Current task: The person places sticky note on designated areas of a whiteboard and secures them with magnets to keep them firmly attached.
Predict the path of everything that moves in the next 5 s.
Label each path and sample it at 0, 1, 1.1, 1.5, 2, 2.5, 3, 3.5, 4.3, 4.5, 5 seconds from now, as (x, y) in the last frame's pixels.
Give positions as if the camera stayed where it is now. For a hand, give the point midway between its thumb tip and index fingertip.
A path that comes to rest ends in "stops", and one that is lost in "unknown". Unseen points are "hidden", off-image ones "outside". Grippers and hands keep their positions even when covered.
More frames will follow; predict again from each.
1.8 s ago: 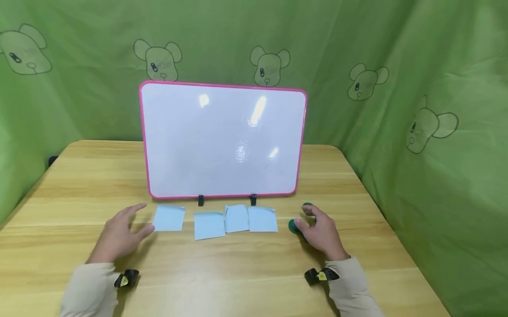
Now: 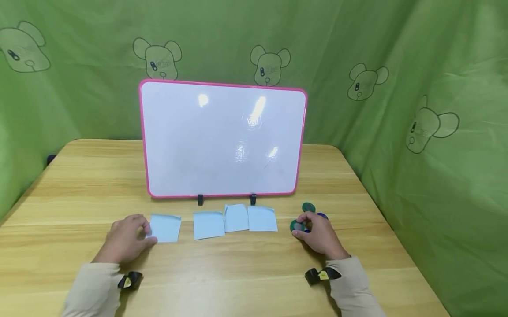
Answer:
light blue sticky note: (165, 228) (159, 231) (158, 229) (156, 236) (155, 238) (155, 231) (156, 225) (157, 219) (158, 208) (159, 205) (162, 199)
green round magnet: (297, 226) (300, 224) (300, 223) (301, 223) (301, 222) (301, 218) (299, 215) (296, 212) (288, 202) (287, 200) (280, 193)
left hand: (167, 236) (168, 235) (166, 234) (168, 237) (168, 234) (164, 224) (165, 216) (165, 211) (164, 201) (166, 199) (169, 192)
right hand: (308, 225) (306, 223) (307, 223) (307, 222) (306, 222) (307, 217) (309, 211) (307, 209) (300, 201) (299, 199) (292, 193)

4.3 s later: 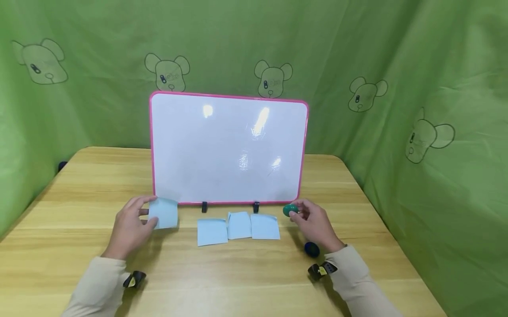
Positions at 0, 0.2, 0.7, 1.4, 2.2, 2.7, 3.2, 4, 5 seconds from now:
light blue sticky note: (164, 213) (165, 210) (168, 204) (171, 198) (175, 190) (178, 185) (182, 177) (186, 168) (190, 155)
green round magnet: (291, 210) (289, 207) (282, 200) (275, 190) (265, 179) (259, 173) (253, 167) (244, 156) (235, 146)
left hand: (170, 207) (171, 204) (174, 198) (178, 192) (181, 184) (184, 178) (188, 172) (191, 163) (194, 151)
right hand: (302, 209) (301, 206) (295, 200) (287, 190) (277, 179) (272, 173) (266, 167) (258, 156) (250, 145)

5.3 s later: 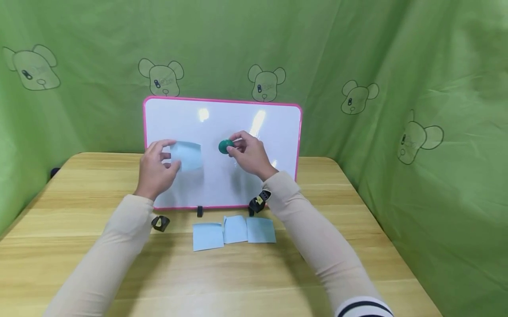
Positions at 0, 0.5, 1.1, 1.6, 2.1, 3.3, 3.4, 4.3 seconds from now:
light blue sticky note: (186, 156) (186, 147) (189, 142) (188, 138) (186, 135) stops
green round magnet: (226, 147) (222, 139) (221, 135) (212, 131) (205, 128) (196, 121) stops
left hand: (191, 151) (191, 144) (193, 139) (193, 135) (191, 132) (193, 128) stops
right hand: (241, 145) (238, 138) (236, 134) (228, 131) (222, 128) (213, 123) stops

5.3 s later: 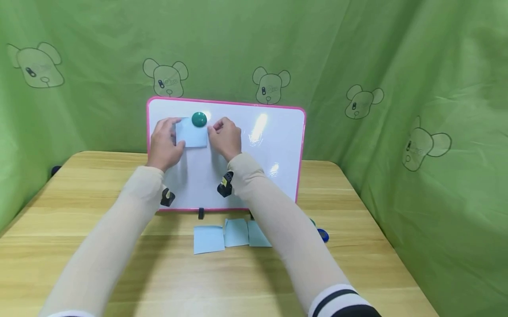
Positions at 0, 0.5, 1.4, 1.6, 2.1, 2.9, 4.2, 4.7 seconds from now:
left hand: (195, 130) (194, 133) (194, 145) (195, 148) (195, 157) (197, 172) (207, 198) (211, 205)
right hand: (225, 129) (233, 136) (256, 149) (261, 153) (272, 164) (289, 184) (305, 215) (310, 232)

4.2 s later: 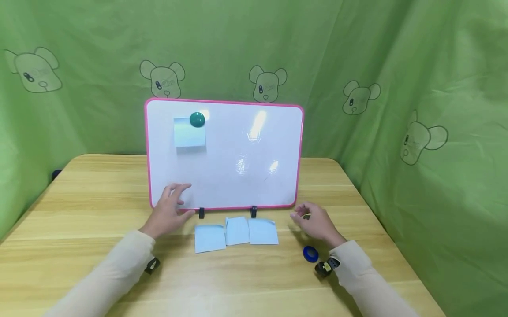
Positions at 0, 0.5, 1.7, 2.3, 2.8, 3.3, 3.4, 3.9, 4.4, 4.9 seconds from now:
light blue sticky note: (210, 239) (210, 239) (210, 239) (210, 239) (210, 238) (208, 235) (207, 234) (207, 231) (206, 228) (207, 224)
blue round magnet: (310, 254) (310, 254) (310, 254) (309, 249) (309, 249) (308, 245) (308, 243) (312, 235) (308, 235) (307, 230)
left hand: (207, 197) (211, 204) (219, 222) (215, 237) (217, 240) (215, 234) (214, 232) (215, 228) (215, 225) (215, 221)
right hand: (304, 212) (310, 229) (315, 248) (317, 248) (317, 249) (315, 246) (315, 244) (315, 237) (315, 232) (315, 226)

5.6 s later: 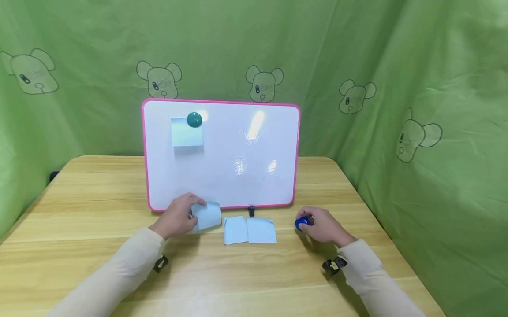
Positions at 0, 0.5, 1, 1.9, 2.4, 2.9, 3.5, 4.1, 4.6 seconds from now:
light blue sticky note: (206, 216) (208, 212) (208, 207) (212, 197) (214, 193) (215, 188) (219, 182) (222, 178) (224, 173)
blue round magnet: (302, 224) (301, 221) (297, 217) (294, 209) (291, 203) (289, 197) (283, 190) (279, 184) (276, 180)
left hand: (215, 211) (213, 210) (216, 203) (220, 195) (223, 190) (223, 186) (226, 181) (228, 176) (231, 171)
right hand: (310, 222) (308, 220) (305, 216) (301, 208) (299, 203) (297, 196) (292, 190) (289, 183) (285, 177)

